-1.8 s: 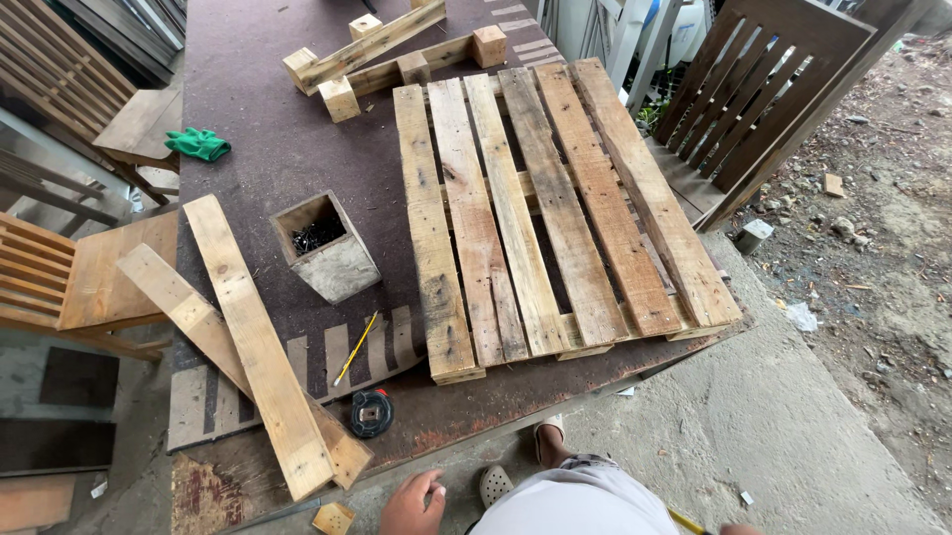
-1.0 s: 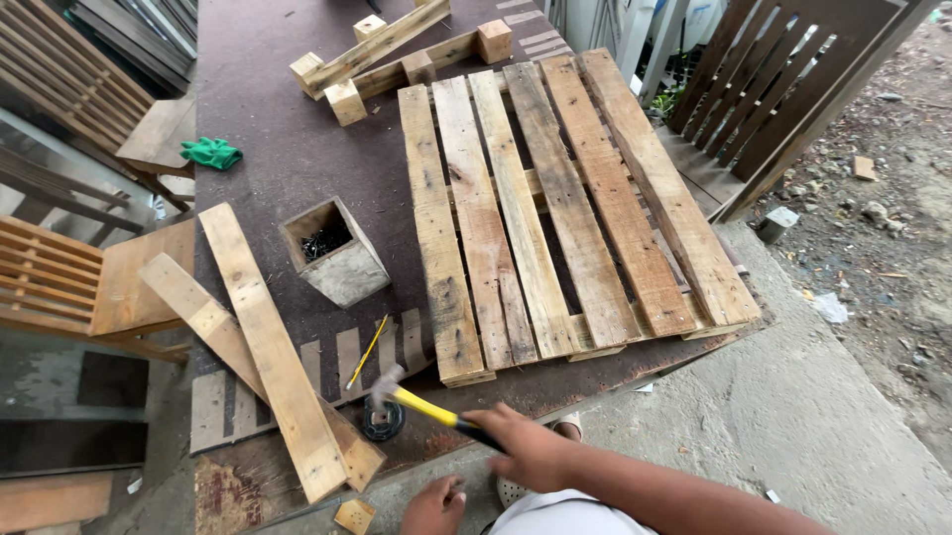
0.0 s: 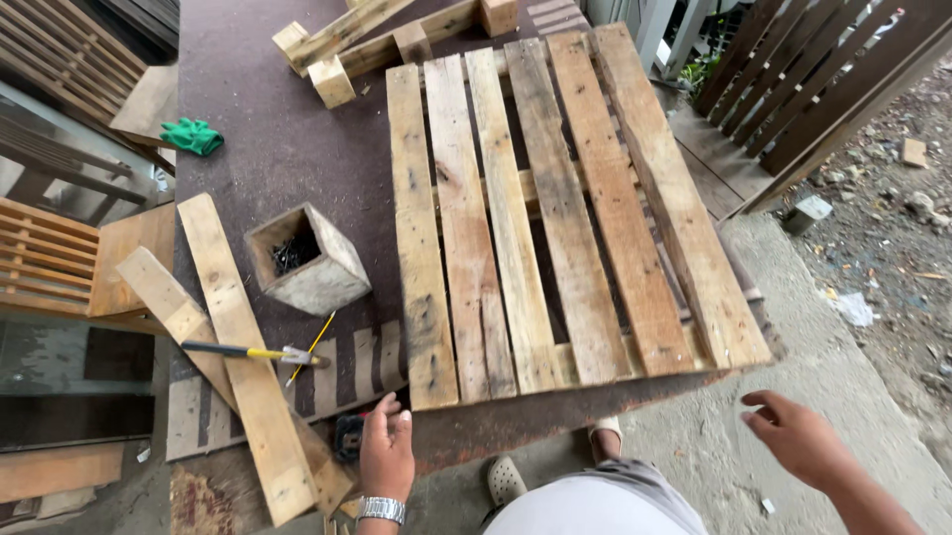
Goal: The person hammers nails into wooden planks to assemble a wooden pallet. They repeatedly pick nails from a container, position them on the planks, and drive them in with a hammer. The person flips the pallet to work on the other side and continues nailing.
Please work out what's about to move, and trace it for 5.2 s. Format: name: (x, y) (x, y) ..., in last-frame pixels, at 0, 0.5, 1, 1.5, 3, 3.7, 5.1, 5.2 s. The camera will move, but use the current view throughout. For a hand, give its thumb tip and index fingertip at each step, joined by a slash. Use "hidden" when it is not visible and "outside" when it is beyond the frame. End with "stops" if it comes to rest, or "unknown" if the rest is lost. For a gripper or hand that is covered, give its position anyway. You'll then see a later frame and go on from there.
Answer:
claw hammer with yellow and black handle: (259, 354) (259, 354) (259, 354) (259, 354) (259, 354) (259, 354) (555, 464) (582, 448)
wooden pallet: (556, 211) (556, 206) (618, 174) (640, 142) (598, 201) (559, 209) (584, 239) (584, 239)
left hand: (405, 415)/(392, 399) (434, 348)/(412, 358) (492, 340)/(476, 350) (619, 322)/(548, 254) (493, 347)/(462, 316) (377, 384)/(358, 378) (575, 386)/(576, 384) (575, 387)/(578, 391)
right hand: (744, 415)/(745, 402) (742, 279)/(738, 277) (843, 176)/(847, 192) (695, 90)/(733, 59) (807, 274)/(810, 271) (719, 311)/(731, 303) (589, 473)/(585, 431) (612, 461)/(614, 428)

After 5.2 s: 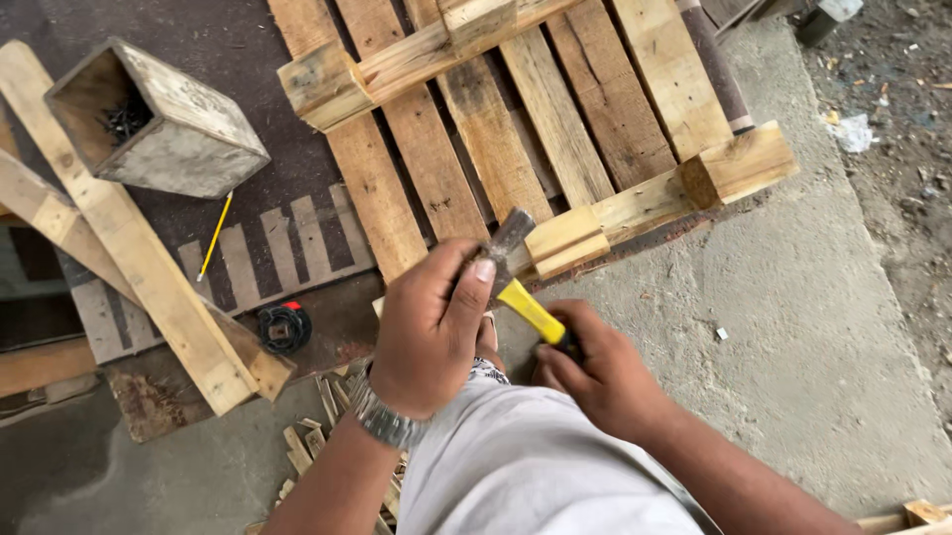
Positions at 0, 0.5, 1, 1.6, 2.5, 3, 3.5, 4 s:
claw hammer with yellow and black handle: (537, 315) (544, 343) (596, 431) (513, 347) (533, 324) (534, 341) (507, 397) (475, 346)
wooden pallet: (473, 45) (439, 55) (439, 132) (441, 151) (428, 142) (420, 172) (412, 152) (437, 163)
left hand: (477, 278)/(491, 278) (421, 255)/(419, 259) (419, 259)/(418, 265) stops
right hand: (543, 350)/(549, 310) (545, 379)/(550, 371) (536, 410)/(537, 407) (500, 354)/(508, 345) (521, 364)/(533, 370) (520, 380)/(532, 378) (471, 383)/(472, 376) (466, 372)/(474, 375)

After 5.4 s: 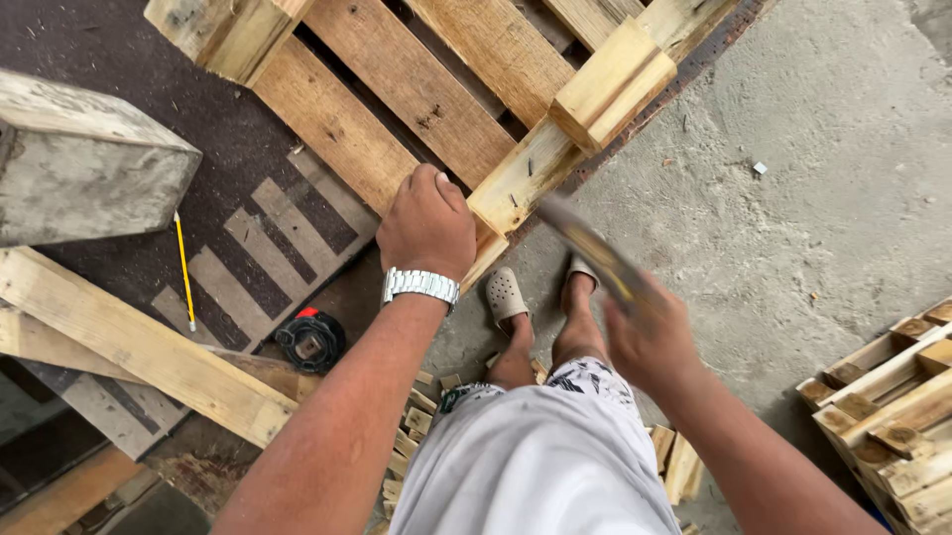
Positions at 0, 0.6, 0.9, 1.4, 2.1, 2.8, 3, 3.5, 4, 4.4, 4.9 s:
claw hammer with yellow and black handle: (617, 282) (637, 247) outside (907, 135) (826, 132) outside outside (785, 37) (810, 87) outside (884, 72)
wooden pallet: (394, 18) outside outside outside outside outside outside outside outside outside outside
right hand: (593, 280)/(596, 274) (646, 275)/(647, 273) outside/(926, 183) (791, 144)/(774, 158) (792, 141)/(788, 142) (852, 25)/(881, 44) (836, 12)/(857, 28) (823, 62)/(844, 67) (809, 117)/(819, 118) (943, 65)/(905, 87) (841, 81)/(809, 111)

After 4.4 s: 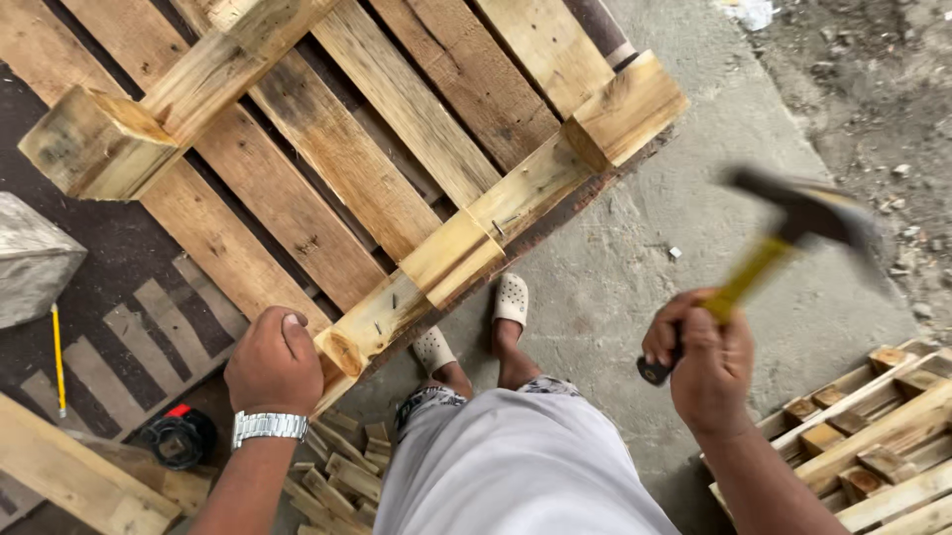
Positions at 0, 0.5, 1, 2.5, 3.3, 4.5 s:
claw hammer with yellow and black handle: (739, 284) (652, 287) (574, 250) (598, 255) (658, 140) (683, 396)
wooden pallet: (283, 33) (287, 47) (279, 42) (281, 56) (272, 41) (283, 43)
right hand: (677, 302)/(661, 306) (619, 291)/(604, 303) (595, 282)/(611, 291) (615, 289)/(638, 292) (636, 185)/(670, 201) (650, 374)/(644, 346)

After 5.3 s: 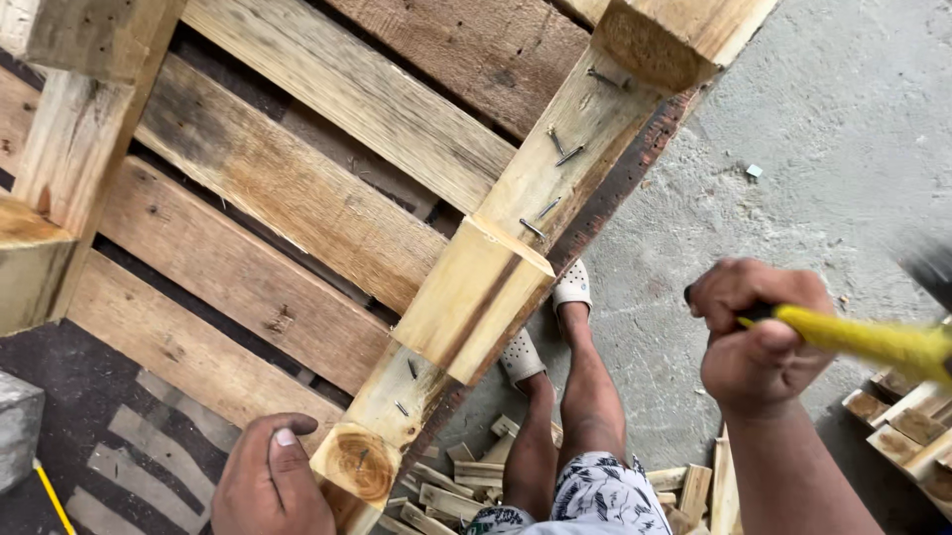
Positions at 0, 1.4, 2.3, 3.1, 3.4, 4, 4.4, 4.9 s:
claw hammer with yellow and black handle: (840, 333) (824, 207) (705, 149) (938, 408) outside outside (764, 9) outside
wooden pallet: (141, 37) (146, 76) (145, 27) outside outside outside outside (166, 14)
left hand: (281, 436)/(302, 426) (288, 435)/(305, 425) (288, 423)/(301, 415) (550, 261)/(455, 190) (643, 202)/(527, 120) (641, 200)/(519, 109) (624, 203)/(526, 135) (596, 332)/(504, 249)
right hand: (724, 268)/(707, 274) (750, 231)/(752, 223) (716, 219)/(743, 230) (940, 448)/(949, 443) outside outside (813, 59)/(835, 62) outside

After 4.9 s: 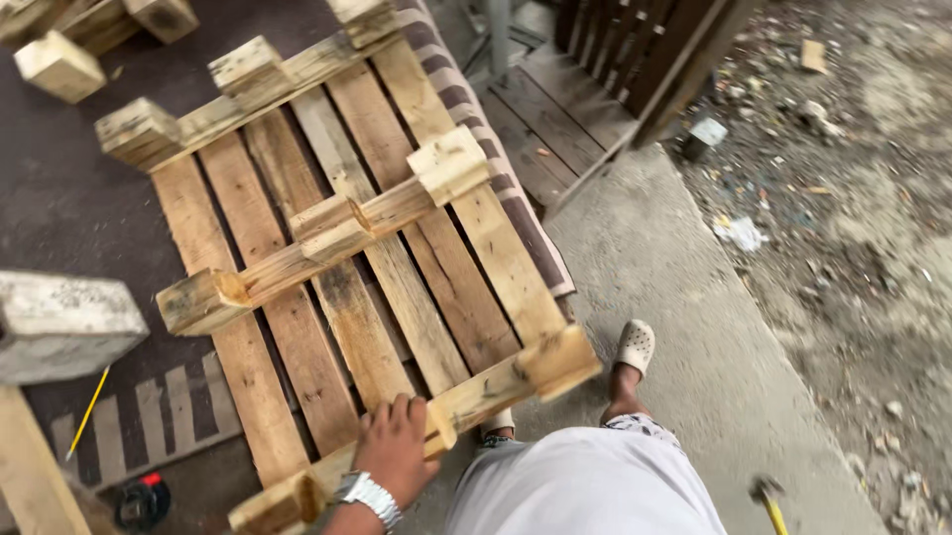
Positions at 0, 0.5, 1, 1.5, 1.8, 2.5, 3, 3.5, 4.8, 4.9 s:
claw hammer with yellow and black handle: (776, 520) (811, 280) (707, 220) (585, 61) (465, 27) (365, 59) (363, 55) (368, 62) outside outside
left hand: (434, 466)/(417, 404) (414, 429)/(393, 398) (415, 427)/(390, 398) (427, 363)/(410, 355) (312, 152)/(294, 163) (319, 171)/(319, 183) stops
right hand: (731, 491)/(742, 496) (766, 286)/(770, 286) (705, 227)/(704, 223) (614, 76)/(607, 77) (503, 40)/(499, 50) (398, 52)/(400, 49) (378, 36)/(395, 40) (380, 43)/(397, 48) outside outside/(349, 17)

